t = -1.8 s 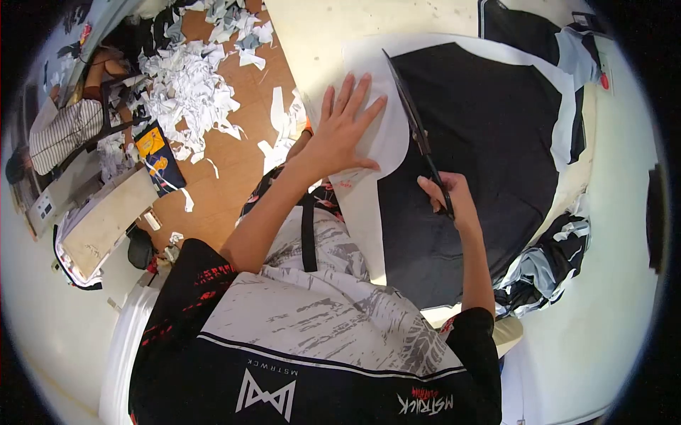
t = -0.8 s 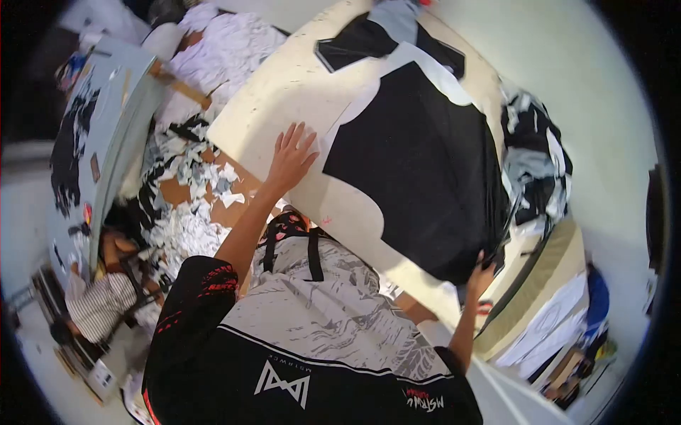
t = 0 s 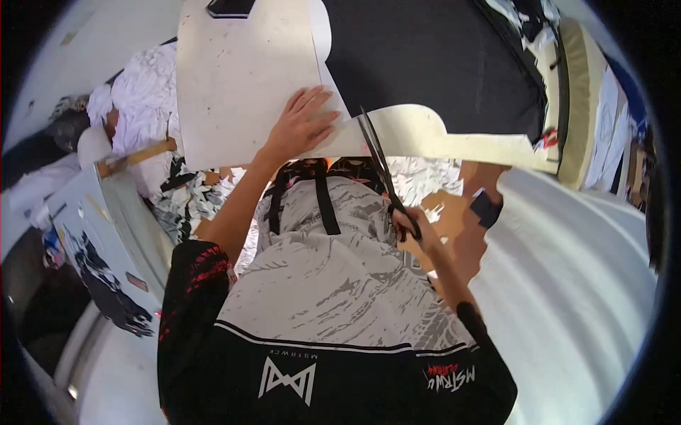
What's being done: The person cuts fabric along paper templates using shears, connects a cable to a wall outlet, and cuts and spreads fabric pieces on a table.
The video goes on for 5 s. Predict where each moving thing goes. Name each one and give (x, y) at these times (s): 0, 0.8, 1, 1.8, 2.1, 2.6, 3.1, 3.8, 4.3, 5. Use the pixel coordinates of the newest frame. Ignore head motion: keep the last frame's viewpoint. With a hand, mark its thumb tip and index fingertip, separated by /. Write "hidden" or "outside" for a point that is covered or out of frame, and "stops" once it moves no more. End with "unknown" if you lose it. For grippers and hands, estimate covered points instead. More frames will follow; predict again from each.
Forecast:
large black shears: (386, 178) (381, 151) (380, 152) (369, 133) (371, 136) (376, 147) (416, 202) (404, 153) (403, 158) (397, 150)
black fabric shirt panel: (436, 58) (436, 58) (436, 58) (436, 58) (436, 58) (436, 58) (454, 63) (450, 96) stops
white curved fabric offcut: hidden hidden hidden hidden hidden hidden (366, 65) (381, 91) (376, 91) (367, 90)
left hand: (329, 128)/(338, 115) (347, 122)/(355, 111) (345, 122)/(354, 111) (343, 124)/(350, 114) (346, 130)/(350, 120) (340, 117)/(342, 108) (470, 140)/(471, 104) (396, 108)/(392, 113) (384, 97)/(380, 91) (361, 108)/(369, 98)
right hand: (394, 212)/(397, 227) (383, 185)/(388, 199) (381, 188)/(388, 202) (364, 163)/(371, 180) (367, 166)/(375, 182) (376, 189)/(384, 201) (408, 235)/(412, 247) (396, 180)/(391, 199) (394, 186)/(397, 204) (395, 180)/(401, 196)

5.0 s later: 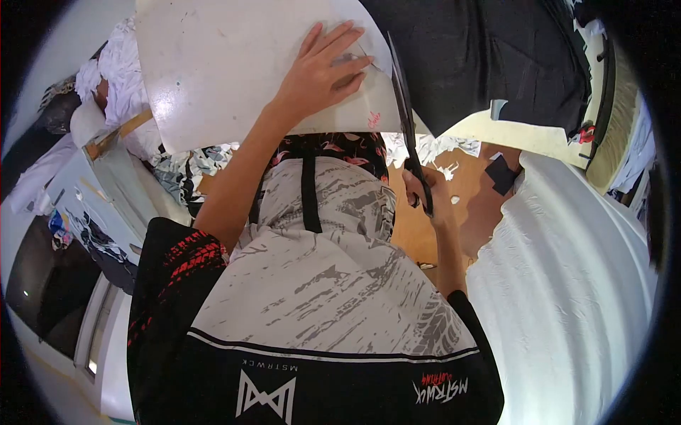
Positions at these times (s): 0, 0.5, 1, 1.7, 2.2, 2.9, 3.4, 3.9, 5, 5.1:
large black shears: (409, 130) (417, 113) (417, 106) (417, 105) (419, 110) (445, 115) (384, 69) (313, 32) (315, 7) (324, 9)
white curved fabric offcut: (370, 48) (372, 36) (376, 47) (375, 52) (367, 61) (381, 77) outside outside outside outside
left hand: (360, 75)/(371, 62) (361, 63)/(373, 51) (366, 76)/(379, 67) (362, 89)/(372, 82) (353, 105)/(362, 94) (364, 125)/(374, 115) outside outside outside outside
right hand: (403, 170)/(410, 189) (414, 157)/(425, 173) (412, 153)/(426, 169) (414, 151)/(423, 163) (419, 156)/(435, 167) (447, 164)/(466, 175) (382, 119)/(394, 140) (293, 73)/(313, 101) (300, 44)/(317, 74) (308, 47)/(326, 75)

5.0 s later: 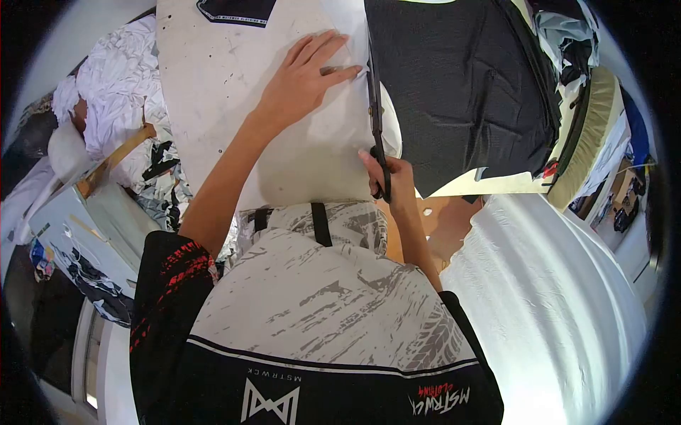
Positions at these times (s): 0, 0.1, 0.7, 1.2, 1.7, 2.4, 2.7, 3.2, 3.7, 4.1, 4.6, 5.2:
large black shears: (376, 115) (380, 115) (373, 83) (384, 40) (487, 131) (503, 192) (508, 166) (549, 146) (575, 113) (554, 119) (530, 166) (527, 150)
black fabric shirt panel: (463, 90) (463, 90) (463, 90) (463, 90) (463, 90) (494, 127) (384, 144) (420, 108) (458, 84) (449, 81) (440, 74) (444, 81)
white curved fabric offcut: (356, 51) (358, 49) (349, 41) (359, 31) (413, 159) hidden hidden hidden hidden hidden hidden hidden
left hand: (322, 74)/(357, 68) (326, 73)/(359, 67) (322, 68)/(356, 61) (331, 79)/(366, 62) (387, 177)/(415, 175) (470, 169)/(493, 149) (428, 185)/(440, 146) (436, 70)/(419, 26) (472, 43)/outside (395, 28)/outside (281, 78)/(231, 87) (330, 78)/(294, 62)
right hand: (364, 153)/(374, 179) (367, 153)/(378, 178) (359, 117)/(371, 145) (376, 72)/(383, 105) (459, 161)/(449, 191) (474, 196)/(472, 205) (481, 181)/(482, 191) (529, 154)/(528, 162) (558, 132)/(559, 134) (545, 146)/(549, 141) (519, 197)/(519, 197) (512, 181)/(515, 183)

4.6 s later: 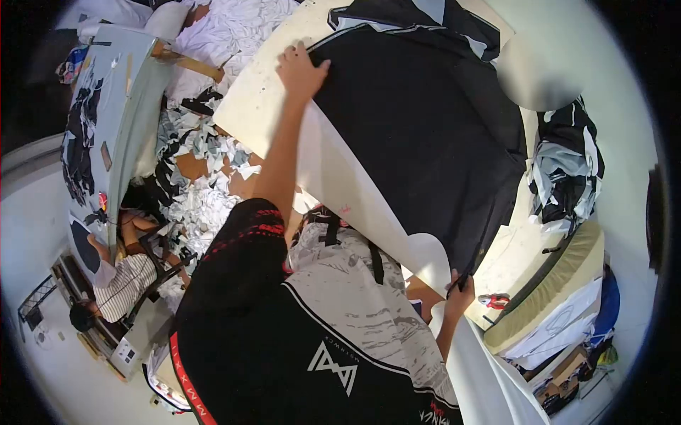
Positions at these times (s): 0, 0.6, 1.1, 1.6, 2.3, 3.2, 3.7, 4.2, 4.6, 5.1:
large black shears: (477, 250) (477, 225) (525, 192) (461, 300) (452, 291) (449, 292) (451, 282) (449, 275) (451, 269) (455, 257)
black fabric shirt panel: (426, 133) (426, 130) (408, 124) (434, 116) stops
left hand: (329, 60)/(304, 46) (350, 64)/(340, 46) (375, 37)/(364, 20) (434, 251)/(447, 240) (428, 274)/(441, 269) unknown
right hand: (455, 277)/(455, 278) (452, 251)/(456, 257) (501, 209)/(506, 217) (448, 326)/(450, 328) (445, 316)/(448, 318) (444, 314)/(444, 317) (446, 304)/(449, 309) (447, 301)/(451, 306) (450, 293)/(456, 299) (457, 282)/(464, 286)

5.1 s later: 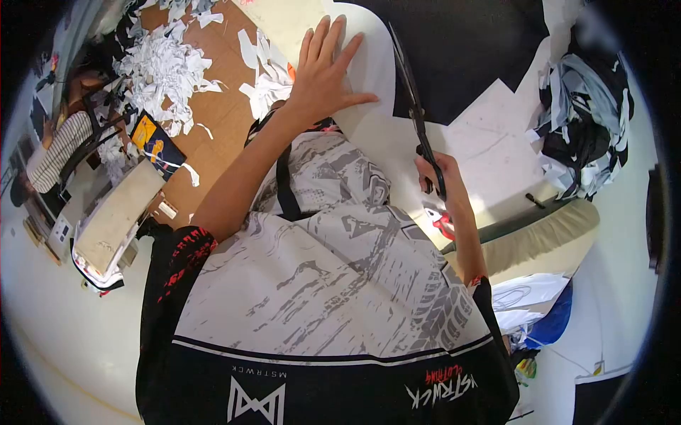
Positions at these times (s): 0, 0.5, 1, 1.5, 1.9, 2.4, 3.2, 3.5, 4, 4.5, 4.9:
large black shears: (417, 114) (416, 101) (434, 78) (438, 55) (429, 32) (418, 19) (372, 76) (341, 45) (341, 47) (347, 48) (341, 46)
left hand: (376, 98)/(364, 37) (362, 101)/(350, 38) (360, 99)/(350, 34) (351, 100)/(343, 34) (344, 102)/(337, 37) (343, 103)/(337, 37) outside outside outside outside outside/(320, 6)
right hand: (411, 157)/(420, 172) (414, 146)/(430, 162) (449, 124)/(464, 135) (461, 97)/(484, 105) (464, 68)/(490, 74) (457, 53)/(490, 53) (372, 131)/(383, 153) (335, 90)/(353, 119) (329, 97)/(345, 118) (335, 100)/(349, 118) (327, 97)/(340, 119)

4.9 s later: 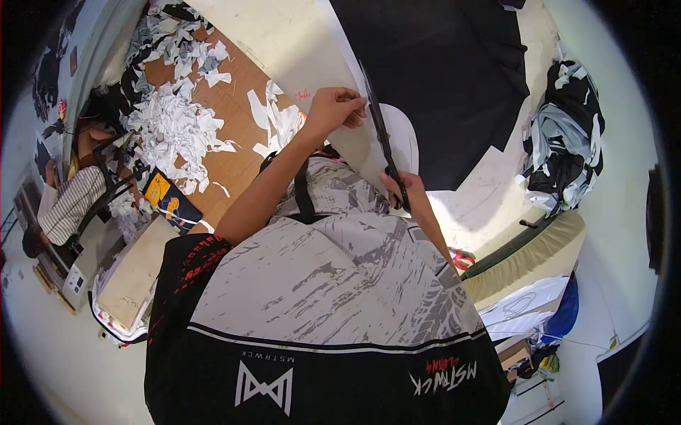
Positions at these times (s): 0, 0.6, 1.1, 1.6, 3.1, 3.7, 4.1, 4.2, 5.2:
large black shears: (382, 136) (387, 134) (348, 65) (341, 46) (310, 2) outside outside outside outside
long white fabric edge strip: (359, 90) (367, 99) (329, 46) (330, 46) outside outside outside outside outside
left hand: (365, 98)/(365, 104) (371, 114)/(371, 120) (338, 61)/(338, 69) (338, 73)/(341, 79) outside outside outside (292, 1)/outside outside
right hand: (379, 177)/(386, 190) (383, 175)/(395, 188) (342, 91)/(357, 110) (339, 72)/(352, 91) (304, 27)/(319, 40) (302, 4)/(316, 23) outside outside outside

